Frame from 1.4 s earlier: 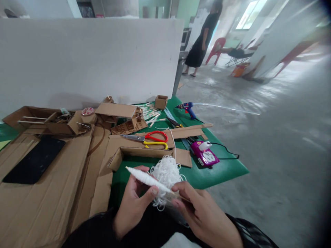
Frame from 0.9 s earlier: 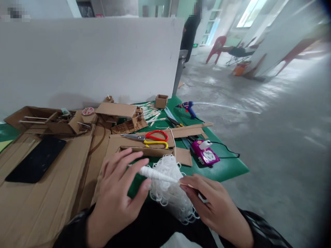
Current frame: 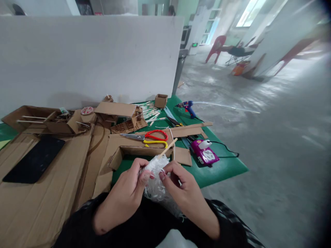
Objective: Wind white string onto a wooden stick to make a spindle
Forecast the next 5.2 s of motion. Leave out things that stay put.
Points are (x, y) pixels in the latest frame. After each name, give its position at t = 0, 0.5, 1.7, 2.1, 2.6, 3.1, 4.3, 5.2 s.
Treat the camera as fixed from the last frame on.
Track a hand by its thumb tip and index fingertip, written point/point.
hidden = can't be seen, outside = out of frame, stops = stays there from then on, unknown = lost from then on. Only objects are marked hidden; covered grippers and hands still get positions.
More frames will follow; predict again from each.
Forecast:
wooden stick wound with white string: (157, 161) (149, 165) (159, 156) (158, 156) (163, 162) (160, 161) (171, 152) (168, 154)
left hand: (148, 171)/(151, 170) (146, 172)/(150, 173) (155, 163)/(155, 163) (157, 159)/(157, 162) (163, 168)/(162, 164) (154, 170)/(155, 171) (165, 155)/(171, 157) (171, 157)/(171, 158)
right hand: (161, 173)/(162, 179) (177, 186)/(169, 176) (155, 182)/(153, 178) (161, 175)/(158, 179) (162, 170)/(163, 179) (166, 175)/(168, 176) (165, 178)/(154, 175) (164, 169)/(162, 170)

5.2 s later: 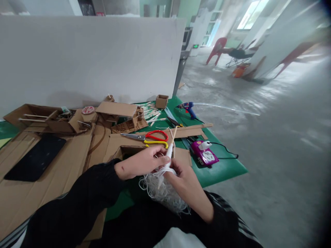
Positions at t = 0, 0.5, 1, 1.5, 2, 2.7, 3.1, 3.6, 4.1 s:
wooden stick wound with white string: (169, 154) (166, 161) (164, 165) (167, 159) (190, 176) (196, 176) (182, 170) (175, 163) (178, 157)
tangled bundle of white string: (160, 187) (163, 188) (162, 187) (164, 185) (167, 179) (178, 178) (175, 183) (170, 184) (167, 184)
left hand: (172, 157)/(172, 158) (156, 167)/(161, 163) (158, 154)/(160, 155) (160, 155)/(162, 155) (143, 144)/(144, 146) (161, 179)/(164, 170) (176, 196)/(176, 184) (163, 201)/(165, 199) (152, 190)/(159, 190)
right hand: (165, 169)/(163, 170) (161, 167)/(160, 174) (162, 181)/(162, 180) (175, 176)/(167, 157) (204, 188)/(188, 170) (212, 188)/(197, 174) (198, 188)/(185, 173) (185, 183)/(178, 169) (181, 173)/(176, 164)

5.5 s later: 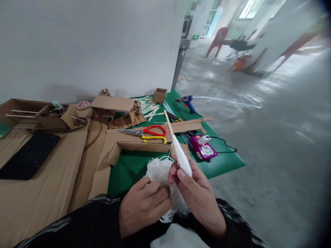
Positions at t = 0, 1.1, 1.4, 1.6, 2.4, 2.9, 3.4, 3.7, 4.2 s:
wooden stick wound with white string: (177, 148) (170, 157) (179, 150) (188, 146) (192, 152) (188, 153) (180, 158) (175, 160) (168, 166)
tangled bundle of white string: (165, 185) (160, 180) (160, 179) (161, 180) (163, 183) (164, 185) (163, 184) (164, 184) (161, 185)
left hand: (167, 199)/(164, 202) (152, 187)/(152, 186) (157, 185)/(159, 187) (158, 189)/(161, 191) (164, 209)/(167, 196) (162, 184)/(163, 184) (155, 170)/(158, 170) (162, 182)/(162, 180) (163, 175)/(155, 174)
right hand: (179, 169)/(177, 161) (170, 172)/(169, 167) (176, 165)/(175, 159) (183, 161)/(182, 156) (188, 170)/(184, 163) (185, 174)/(180, 165) (176, 174)/(176, 168) (173, 173)/(174, 170) (165, 181)/(168, 178)

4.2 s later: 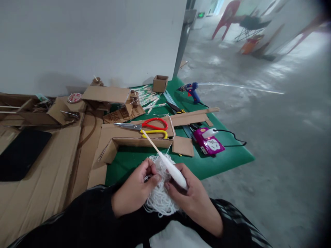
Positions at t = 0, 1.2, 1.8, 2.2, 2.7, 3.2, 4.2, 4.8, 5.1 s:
wooden stick wound with white string: (169, 165) (161, 172) (164, 170) (164, 166) (166, 161) (167, 164) (161, 165) stops
left hand: (163, 175)/(154, 174) (162, 182)/(158, 171) (153, 178)/(159, 182) (157, 181)/(160, 176) (154, 168)/(149, 176) (158, 179)/(151, 177) (151, 173)/(145, 178) (156, 178)/(157, 174) (160, 178)/(154, 179)
right hand: (166, 182)/(169, 178) (169, 184)/(170, 185) (170, 180)/(171, 184) (166, 177)/(169, 183) (166, 173)/(171, 179) (166, 177)/(169, 184) (163, 179)/(166, 182) (160, 178)/(164, 183) (161, 176)/(164, 180)

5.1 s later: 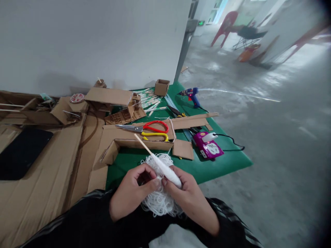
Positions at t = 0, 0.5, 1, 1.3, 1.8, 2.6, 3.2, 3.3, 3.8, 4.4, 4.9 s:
wooden stick wound with white string: (162, 166) (158, 169) (158, 168) (156, 168) (152, 171) (155, 165) (155, 164) (154, 163) stops
left hand: (161, 180)/(155, 181) (158, 182)/(154, 184) (150, 183)/(150, 184) (157, 185)/(155, 177) (156, 186)/(153, 179) (154, 180)/(153, 184) (153, 176)/(152, 178) (150, 179)/(147, 177) (151, 178)/(149, 183) (146, 179)/(146, 184) (149, 184)/(148, 178)
right hand: (162, 178)/(165, 183) (163, 186)/(161, 185) (161, 187)/(162, 186) (161, 187)/(159, 185) (161, 190)/(156, 187) (157, 182)/(157, 183) (153, 182)/(157, 181) (154, 181)/(156, 180) (156, 181)/(159, 182) (158, 182)/(154, 181) (154, 183)/(150, 181)

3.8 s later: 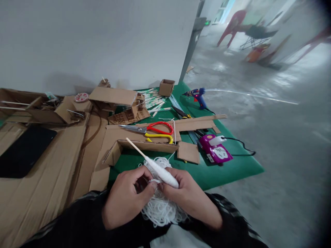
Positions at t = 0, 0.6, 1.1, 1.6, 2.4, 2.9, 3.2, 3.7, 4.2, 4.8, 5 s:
wooden stick wound with white string: (157, 168) (157, 166) (155, 168) (156, 168) (175, 162) (213, 172) (214, 169) (183, 173) (188, 174) (173, 179) (158, 180)
tangled bundle of white string: (161, 196) (162, 195) (160, 194) (158, 194) (159, 194) (159, 198) (160, 198) (160, 196) (159, 196) (156, 198) (156, 201)
left hand: (155, 183)/(152, 187) (150, 183)/(149, 189) (152, 188)/(152, 182) (148, 181)/(144, 193) (144, 189)/(147, 181) (151, 181)/(149, 185) (151, 187)/(149, 186) (156, 191)/(149, 189) (156, 192)/(155, 191) (157, 186)/(151, 188) (157, 188)/(154, 188)
right hand: (160, 186)/(163, 187) (162, 187)/(158, 186) (158, 188)/(154, 186) (159, 187)/(161, 187) (168, 178)/(164, 180) (205, 198)/(178, 194) (204, 191)/(180, 193) (170, 197)/(164, 203) (173, 197)/(161, 182) (162, 198)/(162, 203) (157, 196)/(158, 198)

